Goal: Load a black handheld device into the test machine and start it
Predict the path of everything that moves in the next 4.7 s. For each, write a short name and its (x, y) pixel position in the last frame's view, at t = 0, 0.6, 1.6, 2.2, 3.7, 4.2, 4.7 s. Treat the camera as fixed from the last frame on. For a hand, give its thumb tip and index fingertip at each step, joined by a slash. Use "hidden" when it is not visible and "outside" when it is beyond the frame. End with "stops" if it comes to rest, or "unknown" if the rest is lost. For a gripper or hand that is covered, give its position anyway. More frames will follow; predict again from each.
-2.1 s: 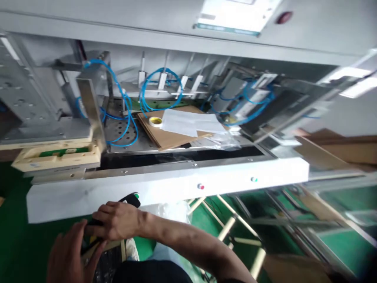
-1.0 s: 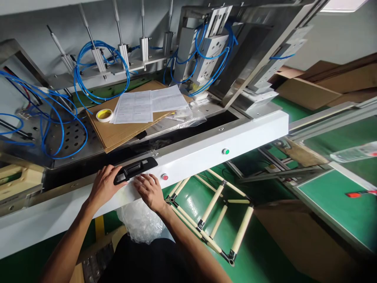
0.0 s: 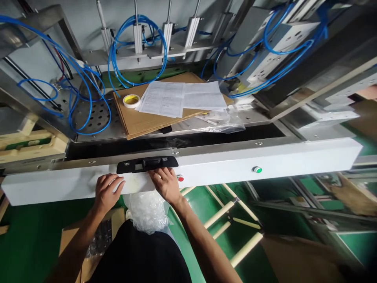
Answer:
left hand: (122, 181)/(124, 180) (118, 169)/(120, 171) (133, 179)/(138, 167) (131, 168)/(135, 156) unknown
right hand: (151, 175)/(148, 171) (159, 164)/(159, 164) (135, 177)/(138, 161) (141, 165)/(138, 158) unknown

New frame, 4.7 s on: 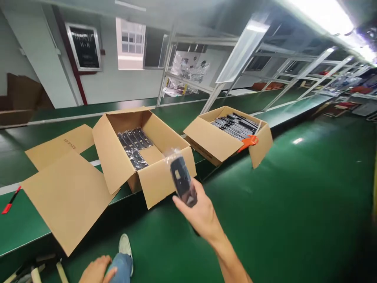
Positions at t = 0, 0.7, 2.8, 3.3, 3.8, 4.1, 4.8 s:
black plastic device: (183, 182) (155, 159) hidden hidden hidden hidden hidden
right hand: (178, 197)/(183, 179) (148, 160)/(152, 156) unknown

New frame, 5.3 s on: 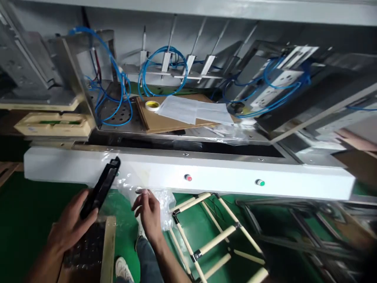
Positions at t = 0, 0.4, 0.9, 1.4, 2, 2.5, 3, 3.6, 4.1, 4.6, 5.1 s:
black plastic device: (101, 189) (159, 155) (146, 154) (138, 145) (130, 135) (111, 148) (99, 172) (51, 113) (54, 115) (57, 122) (57, 122)
clear plastic film: (125, 179) (168, 162) (165, 158) (157, 152) (148, 145) stops
left hand: (94, 205)/(96, 194) (152, 159)/(153, 157) (140, 156)/(143, 152) (135, 148)/(138, 146) (124, 141)/(128, 140) (110, 149)/(111, 149) (98, 164)/(108, 172) unknown
right hand: (144, 188)/(134, 195) (187, 180)/(173, 187) (184, 180)/(171, 182) unknown

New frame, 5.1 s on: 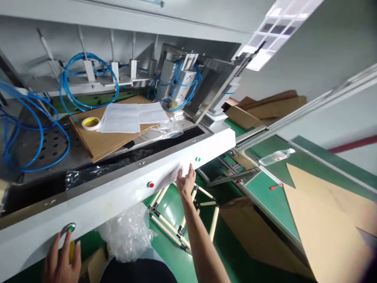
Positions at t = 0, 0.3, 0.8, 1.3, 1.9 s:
left hand: (78, 241)/(68, 230) (83, 240)/(66, 230) (79, 233)/(67, 226) (91, 178)/(92, 177) (90, 202)/(88, 187)
right hand: (180, 169)/(188, 162) (194, 164)/(198, 160) (190, 164)/(194, 160) (125, 191)/(124, 167) (127, 188)/(127, 167)

